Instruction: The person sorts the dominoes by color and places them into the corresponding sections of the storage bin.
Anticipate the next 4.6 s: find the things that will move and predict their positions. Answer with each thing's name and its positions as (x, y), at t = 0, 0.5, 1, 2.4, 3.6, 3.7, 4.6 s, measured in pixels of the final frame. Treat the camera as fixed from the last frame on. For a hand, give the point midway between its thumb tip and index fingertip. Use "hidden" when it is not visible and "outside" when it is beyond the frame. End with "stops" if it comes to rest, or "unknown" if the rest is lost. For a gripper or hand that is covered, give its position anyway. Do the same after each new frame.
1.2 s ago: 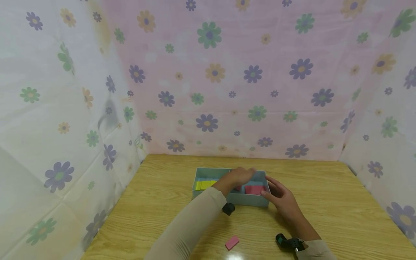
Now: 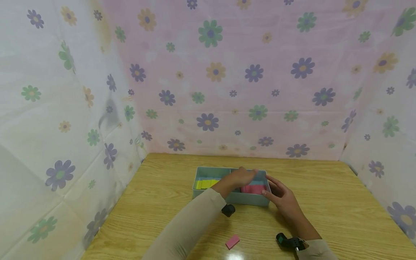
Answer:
pink domino: (233, 242) (233, 242) (233, 242) (233, 241) (232, 237) (233, 237) (235, 230)
left hand: (257, 171) (251, 171) (243, 186) (236, 233) (235, 239) (235, 240) (239, 230)

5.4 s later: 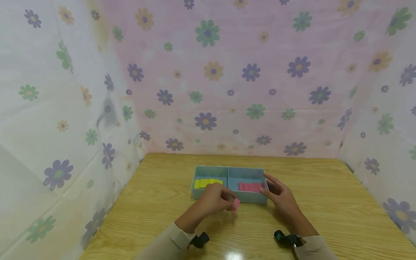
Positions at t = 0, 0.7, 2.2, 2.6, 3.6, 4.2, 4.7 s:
pink domino: (235, 205) (238, 187) (234, 180) (234, 181) (233, 185) stops
left hand: (240, 205) (242, 186) (241, 177) (242, 179) (248, 167) (252, 169) (254, 170)

